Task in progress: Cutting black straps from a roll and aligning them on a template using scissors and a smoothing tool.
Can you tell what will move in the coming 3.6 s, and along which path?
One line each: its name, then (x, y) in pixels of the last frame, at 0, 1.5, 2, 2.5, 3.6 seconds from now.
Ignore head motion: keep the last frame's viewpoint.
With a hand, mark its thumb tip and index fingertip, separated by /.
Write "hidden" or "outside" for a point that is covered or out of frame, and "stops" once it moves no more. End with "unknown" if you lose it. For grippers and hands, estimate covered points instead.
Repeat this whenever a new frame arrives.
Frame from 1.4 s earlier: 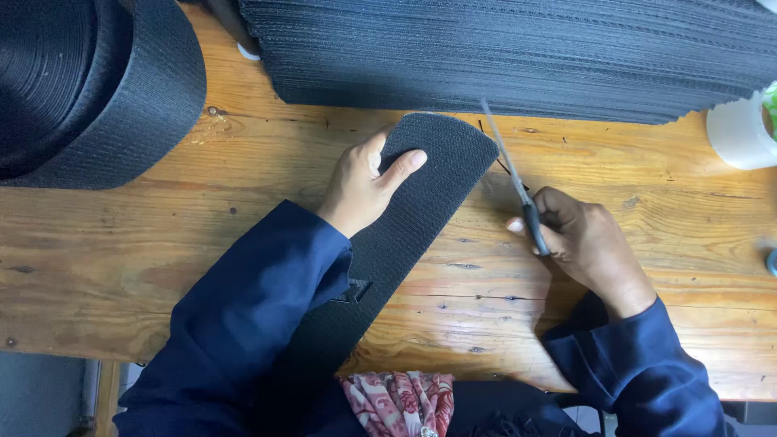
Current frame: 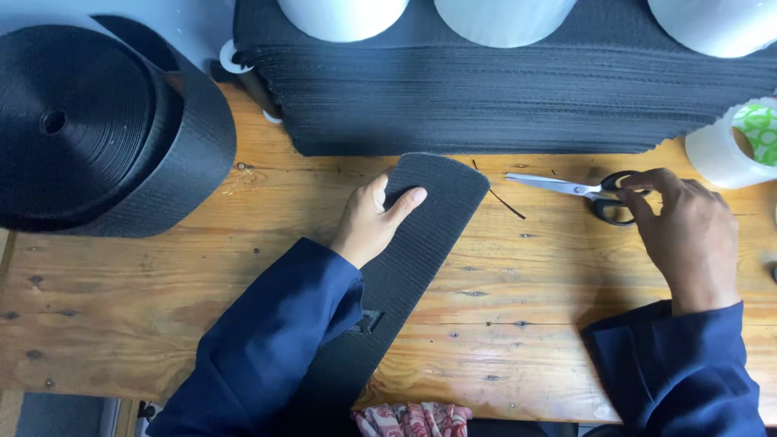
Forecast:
black strap with logo and white backing: (391, 273) (367, 291) (375, 289) (389, 295) (501, 228)
black-handled scissors: (589, 192) (594, 216) stops
left hand: (420, 190)/(417, 181) (389, 173)/(391, 159) (392, 172)/(395, 153) (422, 200)/(419, 182) (391, 280)/(401, 233)
right hand: (629, 195)/(633, 184) (399, 294)/(402, 269) (403, 269)/(418, 251) (498, 196)/(478, 158) (680, 173)/(682, 175)

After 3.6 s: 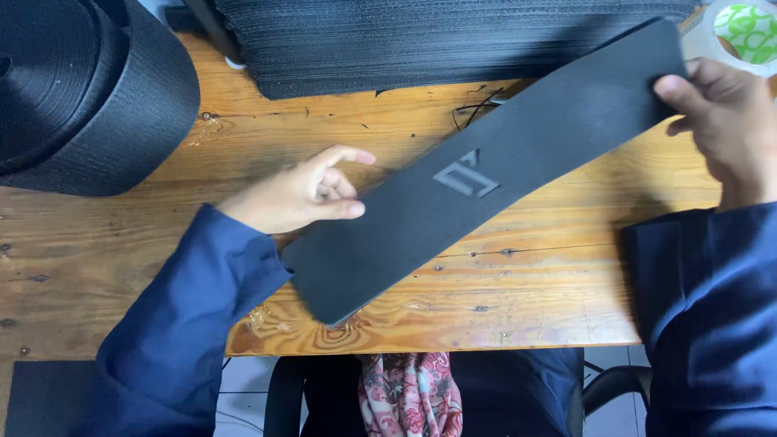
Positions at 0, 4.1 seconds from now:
black strap with logo and white backing: (483, 170) (461, 136)
left hand: (363, 211)/(373, 167) (243, 117)/(241, 116)
right hand: (661, 81)/(664, 84) (652, 150)/(652, 145)

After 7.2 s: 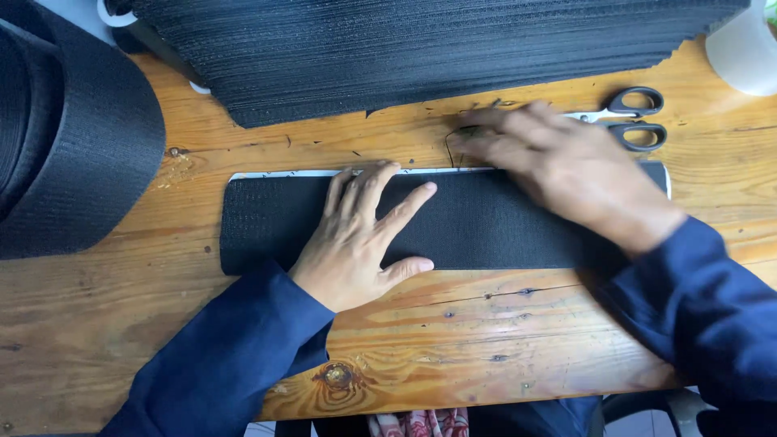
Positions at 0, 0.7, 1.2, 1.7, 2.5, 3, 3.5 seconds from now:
black strap with logo and white backing: (447, 221) (443, 220) (444, 220) (441, 218) (429, 216) (425, 225) (425, 225)
thin black strap trimming: (511, 128) (511, 128) (627, 82) (723, 45) (679, 161) stops
thin black strap trimming: (449, 146) hidden hidden hidden hidden (702, 103) (702, 103)
left hand: (432, 262)/(430, 186) (429, 270)/(427, 195) (430, 271)/(426, 198) (422, 269)/(424, 199) (412, 264)/(415, 194) (410, 268)/(412, 199) (407, 271)/(410, 202)
right hand: (507, 162)/(471, 142) (592, 83)/(585, 77) (533, 149)/(528, 150) (756, 55)/(752, 45) (665, 84)/(667, 92) unknown

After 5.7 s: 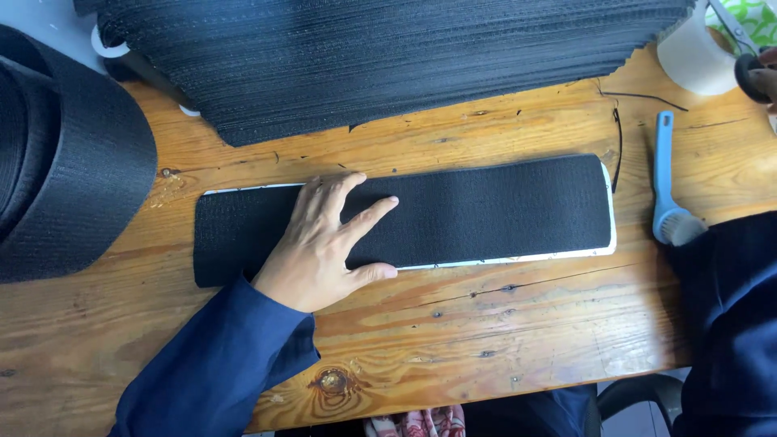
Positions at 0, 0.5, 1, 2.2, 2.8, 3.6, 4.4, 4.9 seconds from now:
black strap with logo and white backing: (406, 221) (406, 221) (399, 244) (391, 243) stops
blue long-handled brush: (667, 188) (661, 183) hidden (266, 149) (352, 140) (449, 168) (595, 91) (641, 91)
left hand: (395, 269)/(394, 199) (394, 275)/(394, 205) (391, 290)/(394, 218) (394, 292)/(393, 220) (395, 293)/(395, 221) (394, 291)/(395, 220) (383, 292)/(386, 218) (379, 290)/(383, 216)

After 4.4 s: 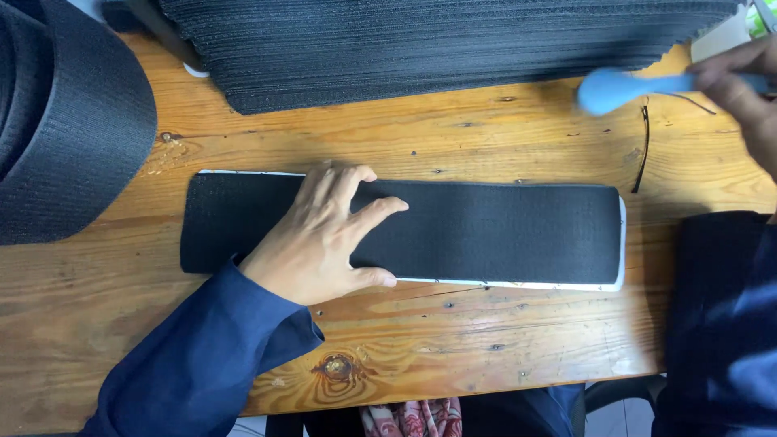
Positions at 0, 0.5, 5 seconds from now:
blue long-handled brush: (662, 85) (697, 91) hidden

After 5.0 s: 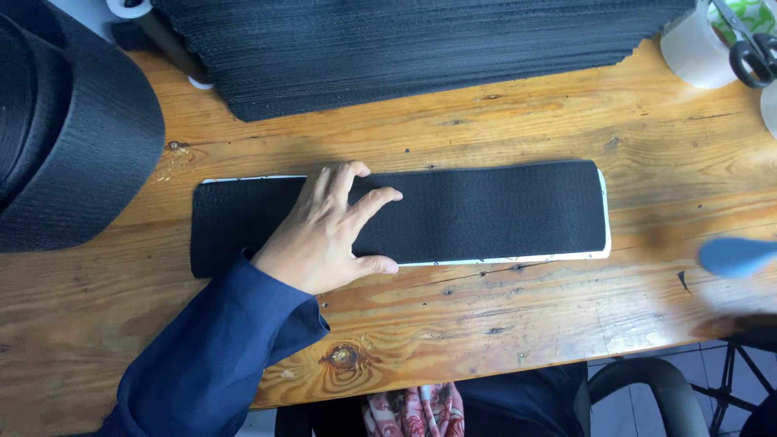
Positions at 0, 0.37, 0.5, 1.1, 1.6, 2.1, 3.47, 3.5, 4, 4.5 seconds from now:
blue long-handled brush: hidden hidden hidden (639, 109) (504, 117) (701, 191) (692, 120) (695, 119) (737, 104) (729, 129)
left hand: (392, 269)/(395, 197) (393, 270)/(395, 198) (392, 269)/(396, 198) (392, 269)/(394, 197) (393, 268)/(394, 194) (393, 269)/(399, 198) (398, 262)/(400, 192) (397, 262)/(400, 193) (399, 253)/(401, 184) (396, 248)/(399, 179)

